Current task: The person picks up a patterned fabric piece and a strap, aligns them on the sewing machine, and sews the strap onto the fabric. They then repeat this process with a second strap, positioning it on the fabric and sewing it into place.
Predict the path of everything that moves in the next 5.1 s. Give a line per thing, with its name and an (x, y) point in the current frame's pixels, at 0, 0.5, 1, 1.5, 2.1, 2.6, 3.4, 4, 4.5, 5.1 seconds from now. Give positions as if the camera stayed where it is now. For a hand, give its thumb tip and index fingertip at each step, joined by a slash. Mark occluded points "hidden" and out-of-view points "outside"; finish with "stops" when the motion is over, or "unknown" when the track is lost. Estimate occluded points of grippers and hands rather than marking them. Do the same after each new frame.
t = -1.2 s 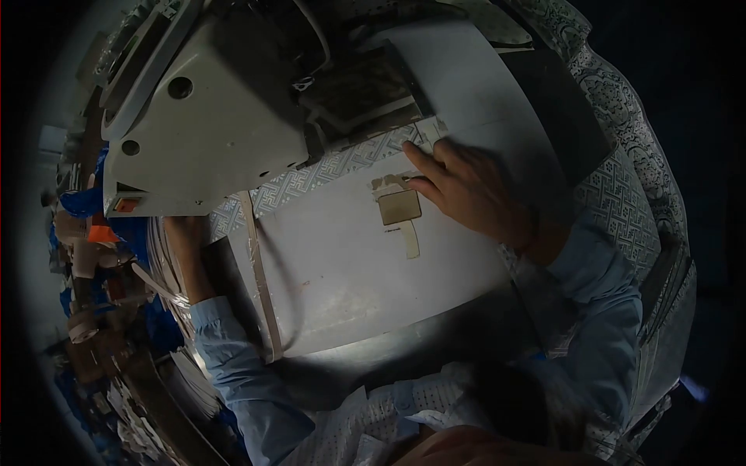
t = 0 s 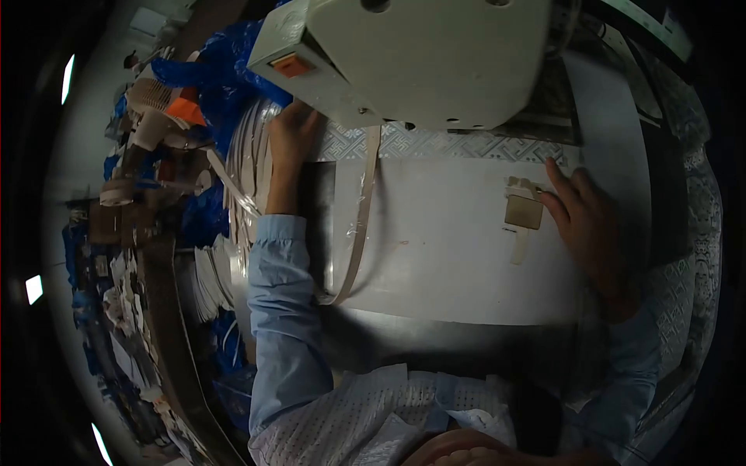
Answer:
long beige strap: (336, 301) (336, 301) (336, 301) (352, 328) (426, 384) (429, 383) (408, 347) (402, 343) (405, 339) (405, 332)
left hand: (316, 116)/(308, 105) (326, 109)/(310, 92) (326, 108)/(315, 83) (397, 272)/(429, 249) (467, 305)/(488, 263) (593, 207)/(635, 223) (450, 286)/(467, 274) (467, 198)/(491, 176) (466, 176)/(482, 162) (467, 166)/(478, 157)
right hand: (545, 200)/(549, 162) (543, 199)/(549, 161) (544, 201)/(550, 165) (409, 336)/(412, 315) (538, 343)/(519, 346) (472, 352)/(458, 343) (617, 105)/(595, 108) (499, 128)/(489, 116) (503, 139)/(481, 125) (503, 131)/(478, 122)

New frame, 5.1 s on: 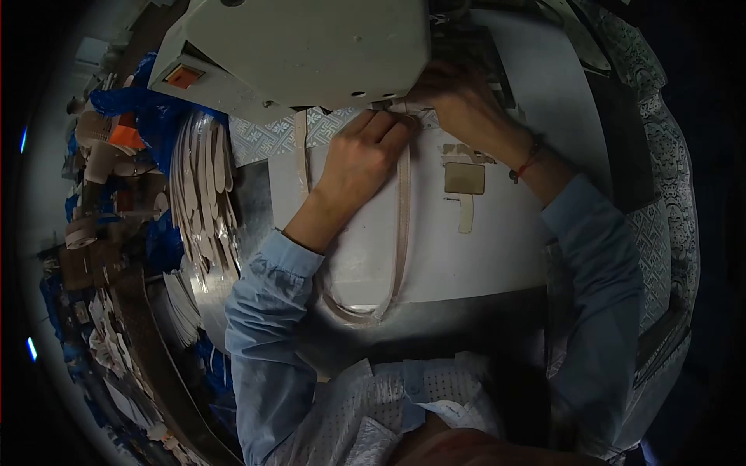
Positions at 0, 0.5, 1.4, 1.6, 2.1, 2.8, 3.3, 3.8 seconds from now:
long beige strap: (361, 320) (364, 318) (369, 317) (367, 312) (374, 343) (362, 311) (362, 317) (362, 317)
left hand: (395, 141)/(405, 129) (394, 155)/(407, 129) (384, 163)/(402, 136) (383, 158)/(401, 131) (386, 192)/(401, 171) (377, 165)/(388, 135) (221, 203)/(222, 170) (204, 156)/(214, 143)
right hand: (430, 100)/(402, 94) (431, 107)/(408, 108) (431, 117)/(409, 113) (430, 113)/(407, 108) (436, 150)/(414, 146) (435, 167)/(418, 151) (443, 183)/(420, 161) (451, 181)/(429, 158)

